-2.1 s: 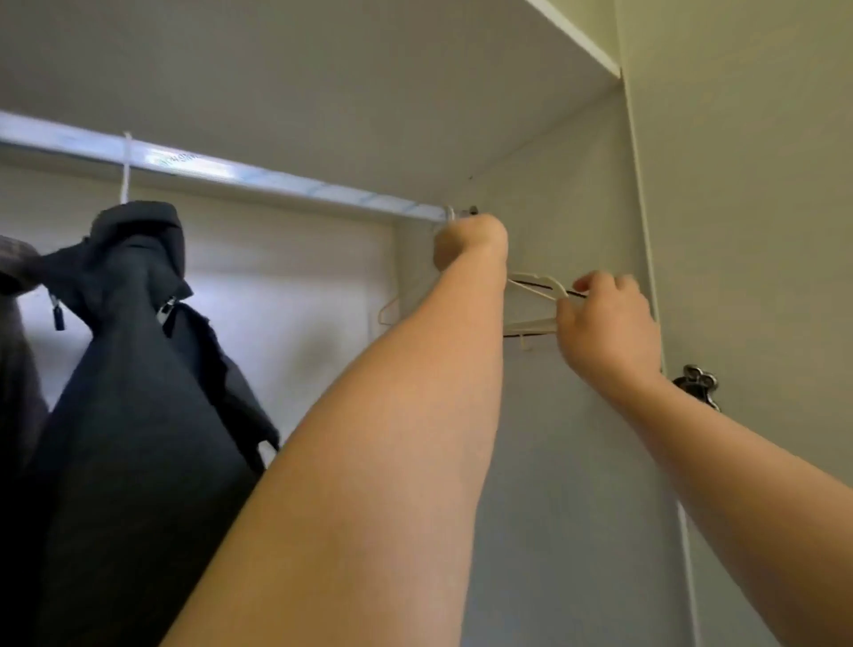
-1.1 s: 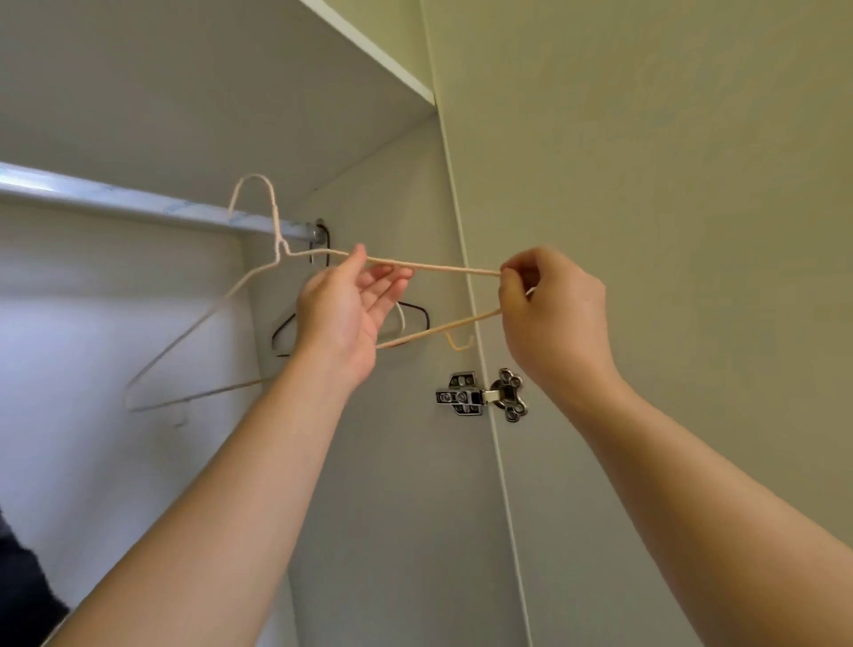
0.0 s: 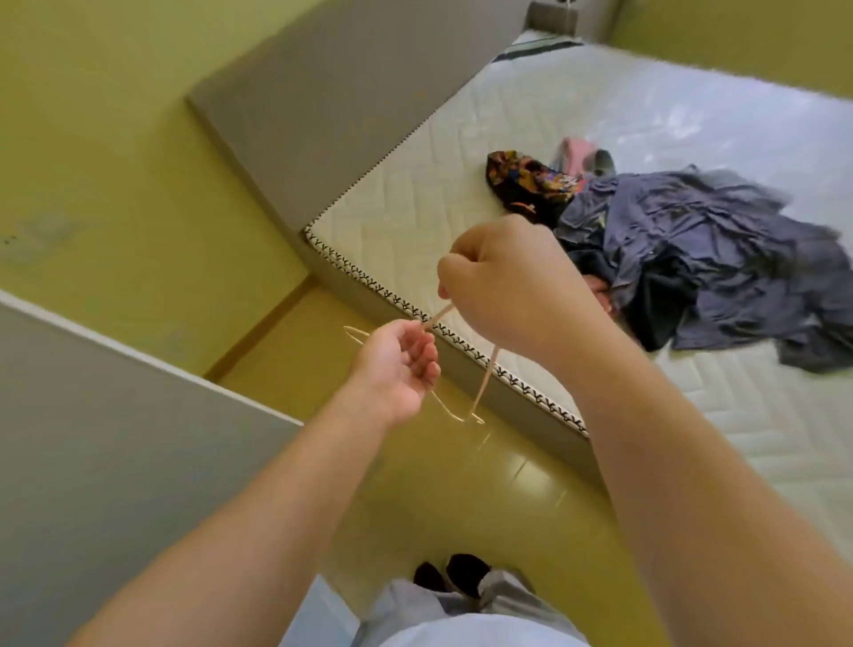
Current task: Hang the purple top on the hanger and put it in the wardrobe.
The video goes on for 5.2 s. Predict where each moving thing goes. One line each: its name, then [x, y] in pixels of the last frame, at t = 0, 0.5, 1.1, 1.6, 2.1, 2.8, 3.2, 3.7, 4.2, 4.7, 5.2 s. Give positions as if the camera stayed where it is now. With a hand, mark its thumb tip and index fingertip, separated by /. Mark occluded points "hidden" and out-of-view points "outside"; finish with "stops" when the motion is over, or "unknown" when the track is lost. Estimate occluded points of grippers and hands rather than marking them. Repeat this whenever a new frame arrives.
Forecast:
pale pink wire hanger: [437, 367] [616, 316] [741, 286] [710, 306] [704, 293] [709, 262] [745, 210] [818, 154] [777, 148] outside outside
purple button-up top: [713, 260] [713, 260] [713, 260] [713, 260] [709, 260] [701, 263] [714, 246] [684, 244] [642, 207] [689, 243] [694, 225]
left hand: [422, 331]/[426, 334] [616, 265]/[621, 254] [722, 303]/[769, 285] unknown
right hand: [452, 261]/[452, 288] [724, 330]/[706, 308] [770, 248]/[739, 273] [736, 288]/[712, 299] [719, 285]/[703, 291] [718, 255]/[701, 262] [748, 197]/[733, 212] [772, 168]/[788, 167] [750, 149]/[767, 142] [808, 16]/outside [821, 77]/outside

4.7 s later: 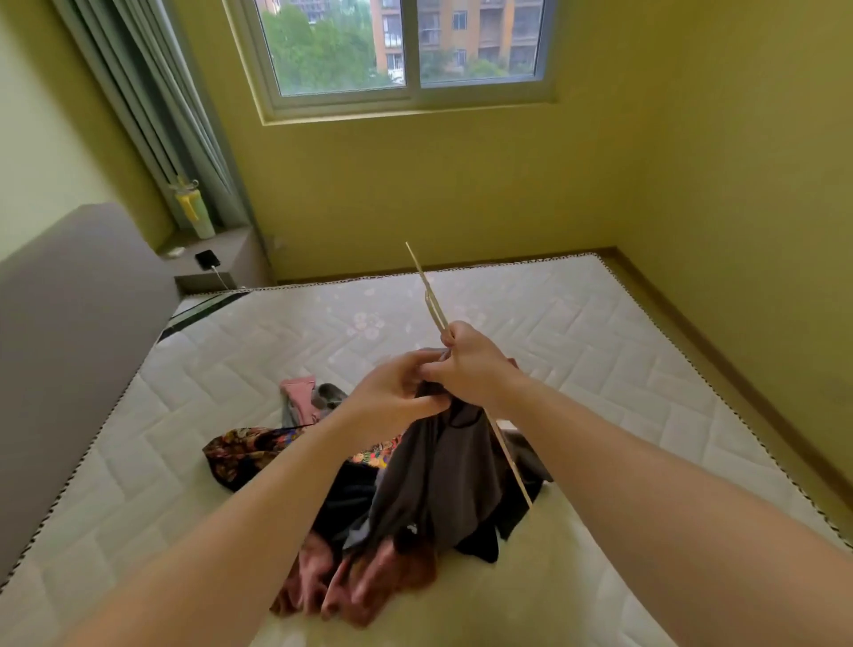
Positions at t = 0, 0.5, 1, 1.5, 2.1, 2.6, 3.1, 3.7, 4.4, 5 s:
pale pink wire hanger: [456, 354] [490, 372] [509, 369] [541, 363] [575, 337] [539, 427] [525, 453] [499, 437] [465, 437] [440, 385]
purple button-up top: [446, 467] [440, 449] [418, 432] [474, 453] [472, 443] [445, 499] [450, 491] [455, 474] [445, 476] [464, 453]
left hand: [443, 407]/[452, 367] [435, 344]/[455, 343] [387, 309]/[383, 327] [444, 316]/[455, 318] [437, 341]/[427, 346] [409, 378]/[414, 386] [442, 382]/[451, 388] [518, 422]/[504, 424] [479, 394]/[481, 400] [451, 344]/[444, 345]
right hand: [417, 366]/[437, 342] [460, 404]/[467, 370] [475, 359]/[486, 365] [489, 361]/[513, 353] [516, 332]/[551, 326] [526, 367]/[526, 408] [522, 423]/[519, 448] [525, 348]/[521, 354] [459, 448]/[451, 434] [550, 424]/[545, 413]

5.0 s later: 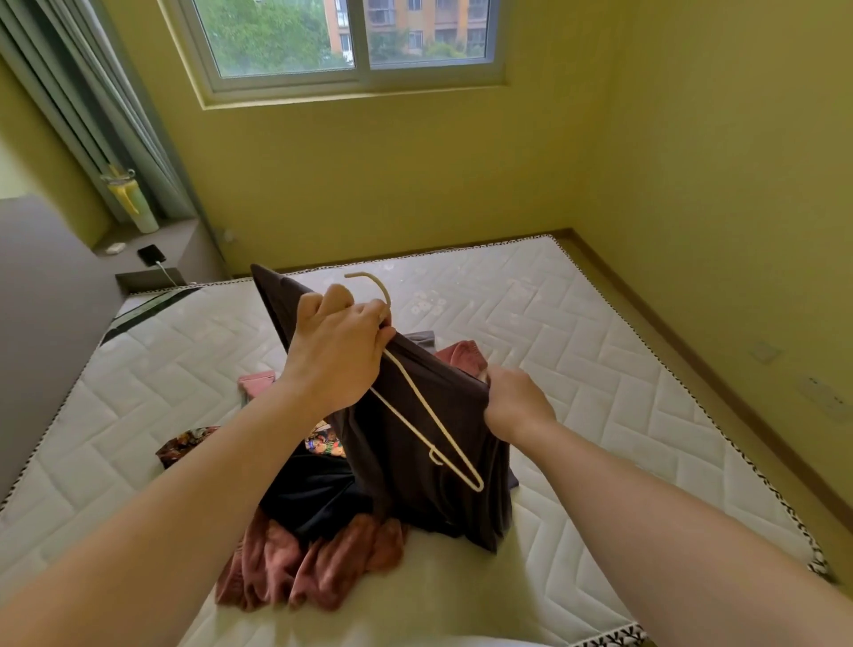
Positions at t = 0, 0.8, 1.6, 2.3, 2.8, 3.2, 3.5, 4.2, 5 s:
pale pink wire hanger: [377, 367] [388, 384] [428, 380] [467, 397] [436, 355] [416, 331] [442, 341] [661, 479] hidden
purple button-up top: [413, 434] [403, 418] [454, 418] [479, 412] [454, 404] [440, 387] [451, 385] [630, 528] hidden
left hand: [386, 326]/[380, 328] [436, 332]/[424, 310] [442, 306]/[442, 327] [512, 337]/[500, 341] [441, 285]/[432, 306] [435, 282]/[405, 285] [471, 288]/[445, 294] [714, 445]/[712, 451] unknown
right hand: [492, 399]/[486, 389] [490, 327]/[525, 359] [591, 376]/[576, 368] [511, 304]/[537, 327] [581, 338]/[584, 343] [560, 317]/[588, 352] [522, 404]/[529, 422] [760, 539]/[748, 544] unknown

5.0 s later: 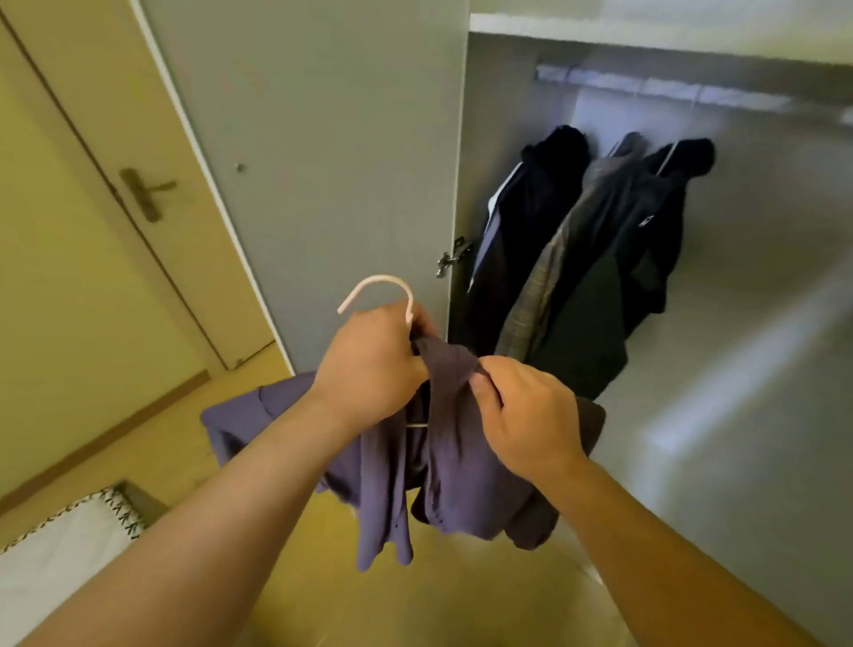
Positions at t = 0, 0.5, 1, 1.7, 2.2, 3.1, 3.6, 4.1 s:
pale pink wire hanger: [413, 387] [684, 354] outside outside outside outside stops
purple button-up top: [413, 460] [660, 391] [784, 395] [818, 384] [839, 296] [811, 295] [815, 288] [826, 304]
left hand: [432, 347]/[434, 347] [710, 322]/[729, 317] outside outside outside [801, 242]/[801, 233] [750, 269]/[751, 266] [726, 304]/[723, 302]
right hand: [481, 371]/[479, 371] [776, 358]/[759, 368] outside outside outside outside outside [816, 348]/[852, 310]

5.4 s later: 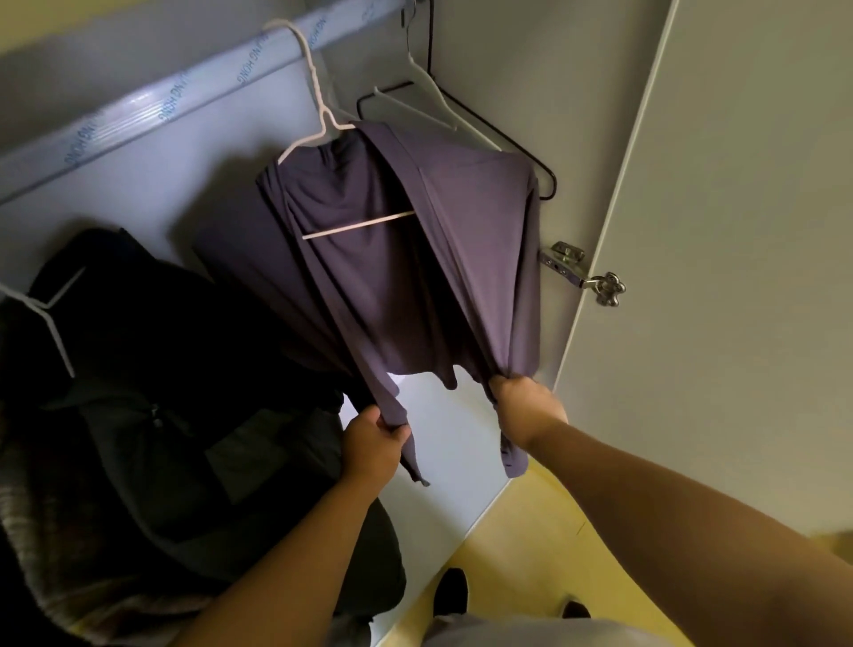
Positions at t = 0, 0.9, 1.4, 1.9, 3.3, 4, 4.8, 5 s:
purple button-up top: [393, 267] [413, 291] [401, 268] [386, 272] [383, 275] [379, 274] [373, 270] [371, 271]
left hand: [408, 426]/[397, 423] [451, 431]/[450, 432] [452, 407]/[468, 403] [438, 426]/[458, 425] [427, 404]/[433, 397] [427, 403]/[435, 403] [422, 391]/[432, 371] [415, 415]/[424, 390]
right hand: [512, 402]/[495, 390] [501, 436]/[493, 445] [467, 411]/[464, 406] [452, 421]/[453, 416] [429, 413]/[428, 410] [437, 411]/[428, 412] [428, 414]/[429, 435] [425, 417]/[414, 419]

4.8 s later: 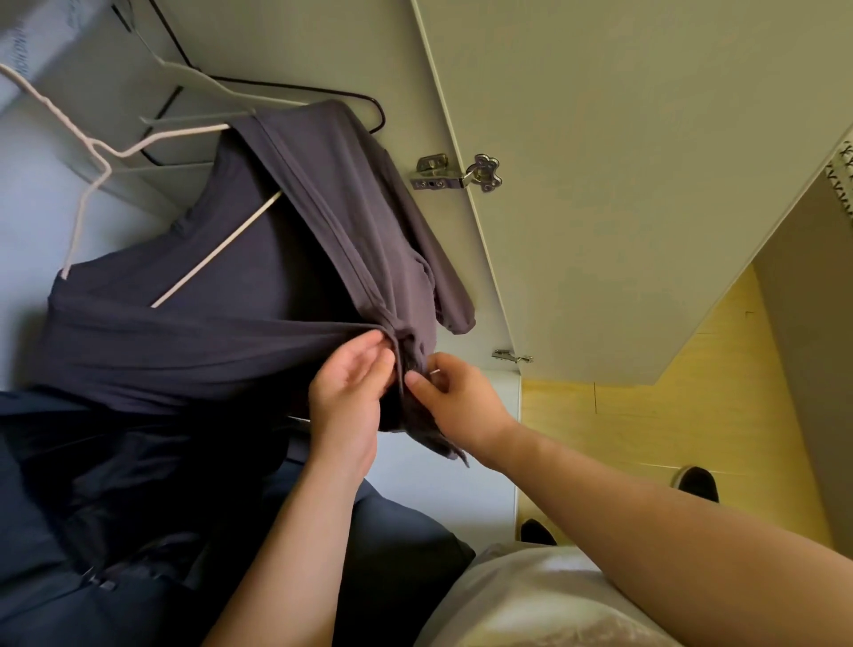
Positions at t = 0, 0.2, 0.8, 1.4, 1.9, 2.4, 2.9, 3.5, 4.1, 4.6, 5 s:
left hand: [387, 357]/[383, 332] [396, 386]/[389, 357] [383, 403]/[374, 388] [381, 420]/[382, 417] [406, 405]/[412, 404] [401, 414]/[408, 397] [406, 415]/[411, 399] [406, 416]/[409, 396] [405, 404]/[400, 392] [398, 403]/[402, 387] [407, 398]/[399, 387]
right hand: [407, 374]/[421, 393] [405, 378]/[397, 388] [424, 384]/[419, 376] [436, 405]/[423, 399] [449, 410]/[438, 412] [428, 412]/[423, 412] [424, 405]/[421, 406] [424, 391]/[416, 395] [409, 405]/[404, 398] [409, 402]/[405, 403] [415, 407]/[400, 405]

